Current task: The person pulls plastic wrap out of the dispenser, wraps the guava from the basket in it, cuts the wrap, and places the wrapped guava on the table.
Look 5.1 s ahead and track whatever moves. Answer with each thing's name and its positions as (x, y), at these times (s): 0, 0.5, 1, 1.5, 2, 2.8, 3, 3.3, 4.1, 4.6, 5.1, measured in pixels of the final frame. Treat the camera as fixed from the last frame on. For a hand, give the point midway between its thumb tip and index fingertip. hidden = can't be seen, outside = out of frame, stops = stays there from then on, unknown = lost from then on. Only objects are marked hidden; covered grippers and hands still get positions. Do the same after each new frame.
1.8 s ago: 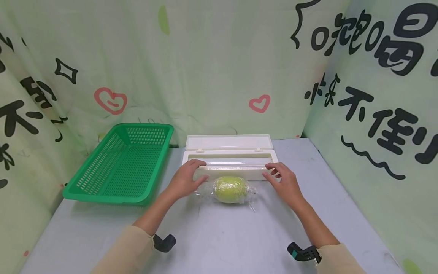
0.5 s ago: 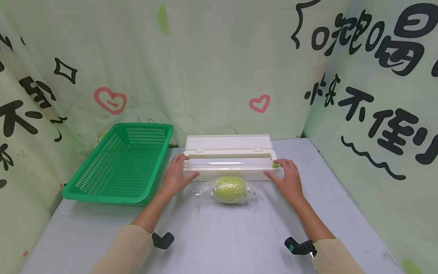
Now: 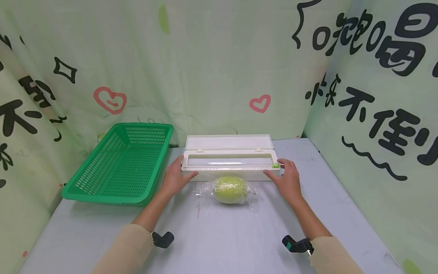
small green slide cutter: (276, 165) (276, 165) (274, 165) (270, 165) (267, 165) (255, 166) (253, 166) (250, 165) (246, 165) (243, 165) (247, 165)
right hand: (276, 166) (277, 166) (276, 165) (273, 166) (273, 167) (267, 167) (265, 167) (257, 167) (254, 165) (249, 165) (254, 165)

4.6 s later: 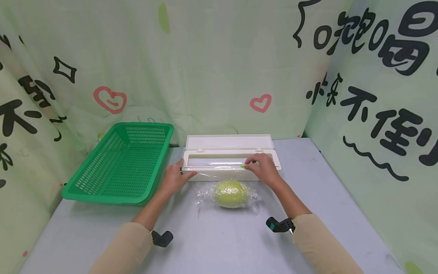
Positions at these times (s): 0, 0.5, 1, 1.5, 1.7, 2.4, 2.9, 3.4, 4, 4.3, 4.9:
small green slide cutter: (244, 165) (248, 165) (248, 165) (248, 165) (248, 165) (250, 165) (250, 166) (247, 166) (230, 166) (218, 166) (185, 167)
left hand: (196, 164) (199, 162) (223, 164) (243, 167) (248, 166) (258, 165) (256, 166) (254, 165) (236, 165) (224, 166) (193, 166)
right hand: (250, 165) (254, 165) (261, 166) (265, 167) stops

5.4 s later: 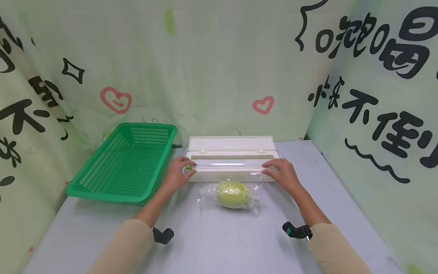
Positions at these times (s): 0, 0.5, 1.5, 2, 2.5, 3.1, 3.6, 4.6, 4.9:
left hand: (202, 167) (202, 168) (198, 188) (202, 194) (215, 193) (213, 196) (212, 185) (220, 181) (222, 182)
right hand: (268, 168) (268, 168) (273, 192) (272, 197) (253, 186) (238, 197) (243, 191) (244, 188) (243, 187)

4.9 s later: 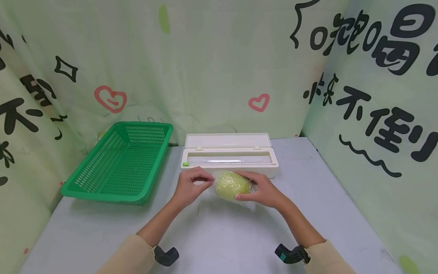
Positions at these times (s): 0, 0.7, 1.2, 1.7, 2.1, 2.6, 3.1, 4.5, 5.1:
green guava in clear plastic wrap: (233, 186) (236, 187) (233, 185) (235, 185) (236, 183) (235, 185) (236, 188) (225, 187) (221, 183)
left hand: (219, 179) (221, 179) (220, 175) (226, 178) (223, 171) (221, 178) (223, 186) (227, 164) (228, 174)
right hand: (240, 184) (243, 184) (240, 182) (241, 183) (243, 180) (241, 180) (243, 183) (231, 186) (234, 184)

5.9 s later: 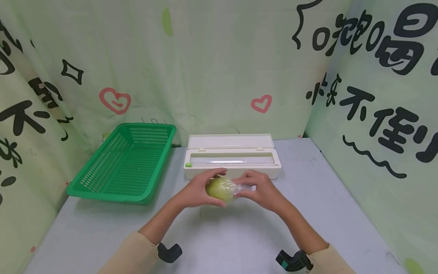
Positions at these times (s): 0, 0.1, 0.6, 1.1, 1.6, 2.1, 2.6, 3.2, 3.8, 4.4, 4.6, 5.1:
green guava in clear plastic wrap: (220, 189) (221, 190) (217, 193) (220, 186) (226, 186) (229, 187) (233, 188) (230, 189) (231, 187) (236, 181) (236, 182) (231, 177)
left hand: (233, 186) (236, 188) (232, 182) (229, 174) (229, 166) (230, 174) (231, 179) (227, 176) (223, 172) (229, 166) (231, 168) (232, 163)
right hand: (240, 187) (238, 188) (239, 176) (230, 185) (234, 186) (237, 188) (241, 188) (239, 190) (241, 187) (246, 181) (245, 181) (240, 180)

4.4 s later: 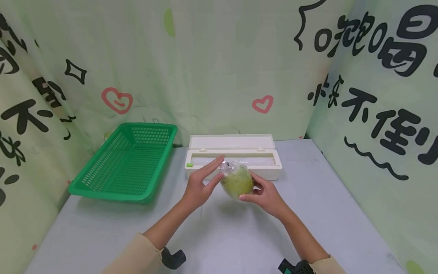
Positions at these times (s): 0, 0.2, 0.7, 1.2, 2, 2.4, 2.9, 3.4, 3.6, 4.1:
green guava in clear plastic wrap: (237, 182) (236, 182) (232, 177) (226, 189) (225, 186) (224, 182) (226, 179) (219, 177) (220, 178) (225, 183)
left hand: (229, 167) (231, 168) (233, 163) (238, 175) (231, 168) (231, 164) (226, 158) (219, 158) (219, 158) (225, 161)
right hand: (247, 182) (246, 182) (241, 180) (233, 189) (232, 187) (233, 184) (233, 181) (232, 175) (240, 164) (242, 167)

